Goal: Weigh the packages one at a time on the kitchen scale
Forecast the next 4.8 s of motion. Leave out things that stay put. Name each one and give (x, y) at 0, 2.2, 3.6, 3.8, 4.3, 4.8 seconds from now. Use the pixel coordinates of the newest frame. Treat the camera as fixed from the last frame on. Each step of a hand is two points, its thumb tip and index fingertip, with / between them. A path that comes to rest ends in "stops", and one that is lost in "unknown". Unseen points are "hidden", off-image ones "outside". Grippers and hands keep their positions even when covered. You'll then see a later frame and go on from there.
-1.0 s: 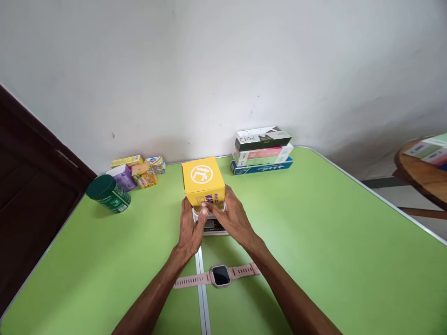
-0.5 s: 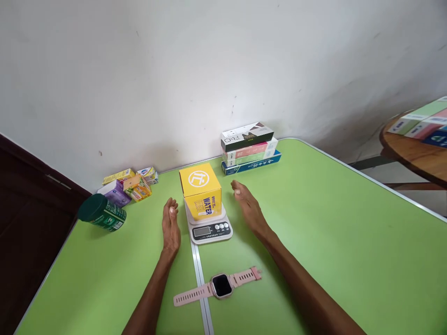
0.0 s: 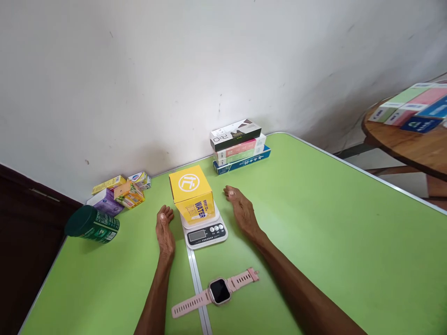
green round canister: (93, 224) (93, 224) (166, 201) (184, 196) (191, 194) (193, 194)
left hand: (160, 214)/(165, 206) (114, 249)/(90, 253) unknown
right hand: (231, 191)/(224, 189) (237, 213)/(237, 201) (165, 223)/(178, 199) (185, 216)/(197, 193) (198, 214)/(208, 189) (226, 202)/(228, 193)

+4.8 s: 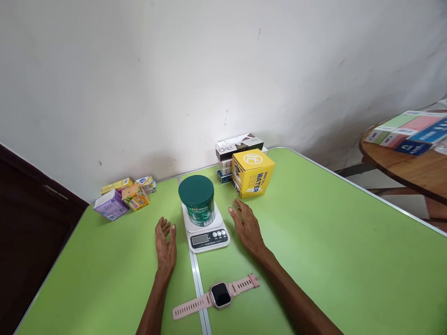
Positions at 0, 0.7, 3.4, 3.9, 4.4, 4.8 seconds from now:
green round canister: (198, 199) (201, 200) hidden (279, 168) stops
orange wrapped pack: (135, 196) (135, 196) hidden (130, 211) (137, 246) (185, 216)
left hand: (173, 224)/(165, 218) (195, 211)/(193, 197) (111, 218)/(95, 220) (125, 215)/(129, 213) (142, 252)/(138, 244) (190, 230)/(176, 212)
right hand: (229, 208)/(231, 201) (195, 218)/(211, 192) unknown

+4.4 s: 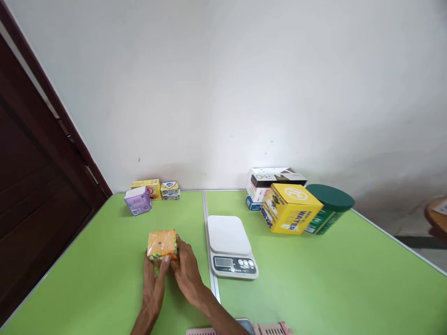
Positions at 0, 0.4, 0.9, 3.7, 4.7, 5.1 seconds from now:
orange wrapped pack: (162, 246) (220, 229) (230, 223) (309, 243) stops
purple and white soft pack: (138, 200) (138, 200) (138, 200) (138, 200) (142, 207) (155, 231)
left hand: (165, 253)/(158, 243) (226, 247)/(208, 223) (232, 236)/(223, 222) (168, 222)/(154, 215) (145, 223)/(134, 213) (164, 258)/(148, 242)
right hand: (169, 255)/(168, 236) (230, 241)/(227, 214) (240, 238)/(238, 215) (246, 263)/(245, 241) (150, 222)/(150, 206) (164, 249)/(170, 224)

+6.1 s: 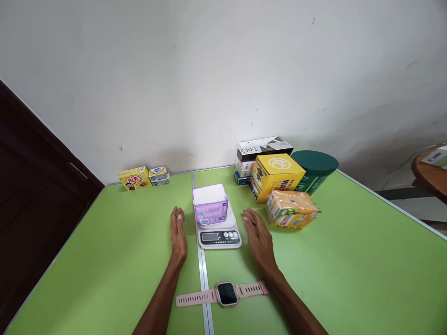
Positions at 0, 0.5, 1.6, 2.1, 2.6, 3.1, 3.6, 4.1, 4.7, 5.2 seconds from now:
purple and white soft pack: (210, 205) (210, 205) (409, 258) (339, 202) (325, 214) stops
white and yellow soap multipack: (159, 175) (159, 175) (159, 175) (159, 175) (159, 175) (160, 176) (159, 178) (151, 224) (159, 249) (160, 246)
left hand: (178, 213)/(177, 206) (180, 217)/(177, 206) (246, 287)/(241, 250) (222, 264)/(224, 245) (179, 221)/(184, 213) (149, 187)/(148, 184) (162, 185)/(152, 181) (151, 235)/(144, 228) (156, 263)/(153, 240) (158, 261)/(154, 243)
right hand: (244, 216)/(243, 208) (242, 218)/(247, 207) (352, 256)/outside (316, 204)/(362, 194) (199, 222)/(201, 207) (157, 181)/(167, 167) (158, 184)/(164, 175) (158, 231)/(160, 216) (173, 260)/(167, 236) (171, 260)/(168, 232)

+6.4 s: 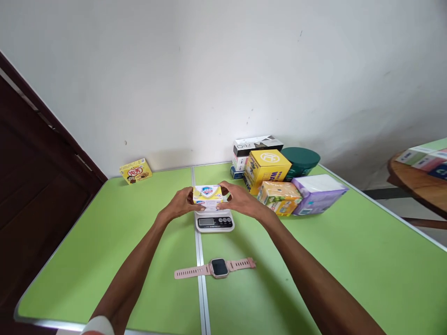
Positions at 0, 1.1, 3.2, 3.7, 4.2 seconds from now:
white and yellow soap multipack: (208, 195) (332, 224) stops
left hand: (205, 210)/(200, 197) (180, 197)/(183, 193) (244, 237)/(235, 213) (140, 190)/(127, 187) (140, 185)/(128, 180)
right hand: (217, 207)/(215, 192) (248, 193)/(238, 191) unknown

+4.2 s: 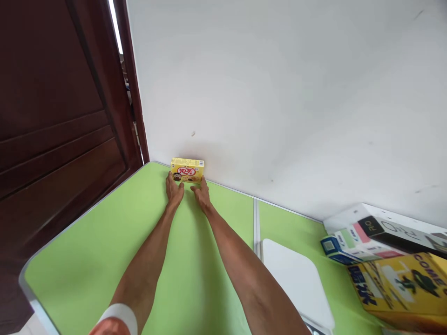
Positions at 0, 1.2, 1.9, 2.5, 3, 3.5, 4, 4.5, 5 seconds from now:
flat yellow snack box: (187, 170) (314, 273) (310, 273) (310, 273) outside outside outside outside outside
left hand: (181, 184)/(170, 171) (276, 298)/(260, 252) (255, 268)/(232, 239) (271, 289)/(246, 244) outside/(324, 304) outside outside outside outside
right hand: (192, 185)/(198, 173) (341, 332)/(350, 291) outside/(358, 323) outside/(358, 311) outside outside outside unknown

